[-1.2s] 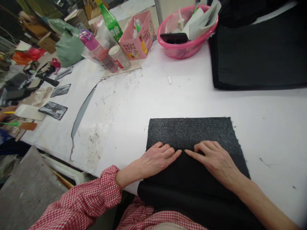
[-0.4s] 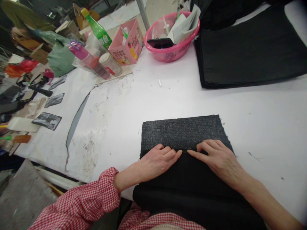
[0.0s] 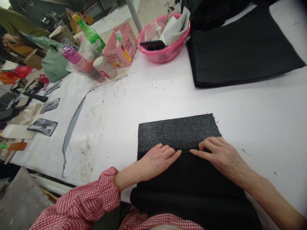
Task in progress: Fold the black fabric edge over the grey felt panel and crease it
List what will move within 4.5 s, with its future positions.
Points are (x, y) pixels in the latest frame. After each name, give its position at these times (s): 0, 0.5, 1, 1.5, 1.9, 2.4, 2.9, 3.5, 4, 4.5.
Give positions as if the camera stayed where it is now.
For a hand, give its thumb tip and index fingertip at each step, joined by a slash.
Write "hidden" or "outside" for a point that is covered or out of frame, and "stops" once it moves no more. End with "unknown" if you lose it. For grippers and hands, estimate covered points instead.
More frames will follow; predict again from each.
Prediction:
left hand: (172, 159)/(181, 152) (177, 159)/(187, 152) (182, 160)/(193, 152) (188, 159)/(198, 151) (194, 159)/(203, 152) (196, 159)/(208, 153) (204, 160)/(213, 152) (207, 159)/(218, 152) (209, 159)/(220, 152) (211, 159)/(221, 152)
right hand: (203, 153)/(191, 151) (204, 154)/(193, 151) (211, 154)/(199, 150) (220, 153)/(207, 150) (220, 154)/(208, 150) (230, 153)/(216, 151) (231, 154)/(218, 151) (236, 154)/(224, 151) (243, 154)/(234, 146) (239, 153)/(230, 152)

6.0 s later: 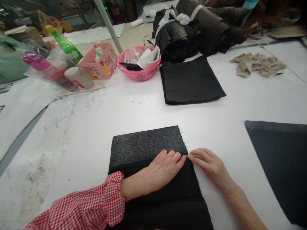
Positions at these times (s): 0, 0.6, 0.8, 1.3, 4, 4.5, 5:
black fabric sheet: (156, 196) (154, 201) (154, 202) (152, 204) (129, 211) (137, 202) (139, 198)
left hand: (178, 164)/(186, 157) (178, 165)/(185, 157) (171, 168)/(178, 161) (157, 171)/(165, 168) outside (118, 199)/(119, 191) (120, 187)/(118, 184)
right hand: (196, 161)/(188, 156) (200, 163)/(188, 156) (199, 161)/(191, 155) (187, 159)/(189, 160) unknown

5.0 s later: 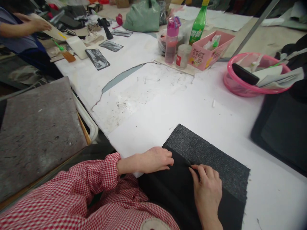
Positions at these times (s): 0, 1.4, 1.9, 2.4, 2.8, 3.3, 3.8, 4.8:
black fabric sheet: (186, 197) (186, 197) (186, 201) (191, 203) (189, 196) (191, 188) stops
left hand: (169, 169)/(169, 166) (177, 162)/(179, 150) (179, 161)/(177, 159) (179, 161)/(177, 157) (178, 159)/(177, 154) (173, 150)/(173, 151) (170, 149)/(173, 149) (169, 149)/(172, 149)
right hand: (192, 169)/(193, 167) (193, 170)/(193, 168) (205, 177)/(212, 181) unknown

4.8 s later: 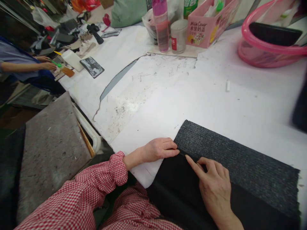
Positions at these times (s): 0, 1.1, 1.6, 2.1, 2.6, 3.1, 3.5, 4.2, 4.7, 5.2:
black fabric sheet: (211, 203) (211, 203) (211, 204) (211, 204) (211, 205) (211, 206) (211, 206) (212, 211) (214, 212) (217, 217)
left hand: (175, 153)/(179, 153) (175, 154)/(179, 154) (175, 154)/(181, 154) (174, 153)/(180, 153) (166, 151)/(170, 149) (175, 157)/(184, 155) (175, 157)/(187, 155) (180, 160)/(193, 159) (185, 164)/(200, 163) (192, 168)/(205, 167)
right hand: (200, 166)/(188, 156) (200, 166)/(188, 155) (199, 166)/(187, 155) (199, 166)/(186, 154) (199, 165)/(187, 155) (202, 170)/(193, 159) (208, 172)/(196, 161) (219, 179)/(207, 166) (222, 180)/(209, 167) (233, 187)/(219, 174)

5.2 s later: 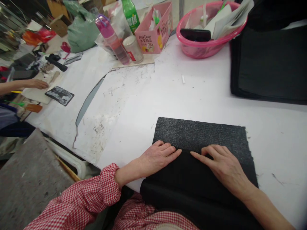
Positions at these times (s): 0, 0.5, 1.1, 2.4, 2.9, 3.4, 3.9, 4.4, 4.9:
black fabric sheet: (197, 188) (200, 191) (201, 191) (208, 195) (208, 195) (209, 195) (209, 195) (208, 194) (207, 194)
left hand: (172, 156)/(181, 151) (178, 158)/(188, 152) (184, 160)/(195, 154) (202, 164)/(213, 159) (209, 167)/(221, 161) (215, 167)/(227, 162) (222, 169)/(234, 165) (225, 169)/(237, 165) (231, 170)/(241, 166)
right hand: (205, 158)/(192, 152) (210, 160)/(197, 154) (216, 162)/(204, 156) (241, 166)/(226, 160) (239, 168)/(226, 160) (254, 170)/(237, 163) (258, 170)/(240, 163) (266, 172)/(249, 165) (265, 174)/(248, 166)

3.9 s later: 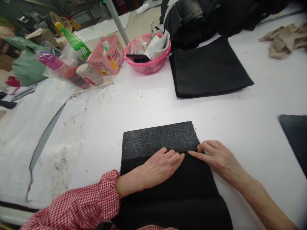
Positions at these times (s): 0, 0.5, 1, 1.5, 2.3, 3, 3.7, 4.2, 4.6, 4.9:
black fabric sheet: (170, 192) (168, 191) (168, 191) (166, 192) (167, 194) (166, 194) (165, 195) (166, 196) (164, 198) (162, 200)
left hand: (177, 163)/(185, 156) (179, 162)/(187, 155) (182, 161)/(190, 155) (187, 162)/(193, 156) (191, 162)/(192, 160) (192, 162)/(197, 156) (193, 162)/(197, 157) (173, 163)/(179, 157) (141, 168)/(148, 163) (157, 170)/(160, 165)
right hand: (202, 154)/(190, 153) (207, 153)/(194, 152) (206, 155)/(195, 153) (209, 152)/(199, 151) (209, 154)/(199, 152) (209, 153)/(201, 152) (216, 158)/(204, 151) (214, 161)/(201, 151) (203, 159)/(201, 153) (193, 159)/(198, 158)

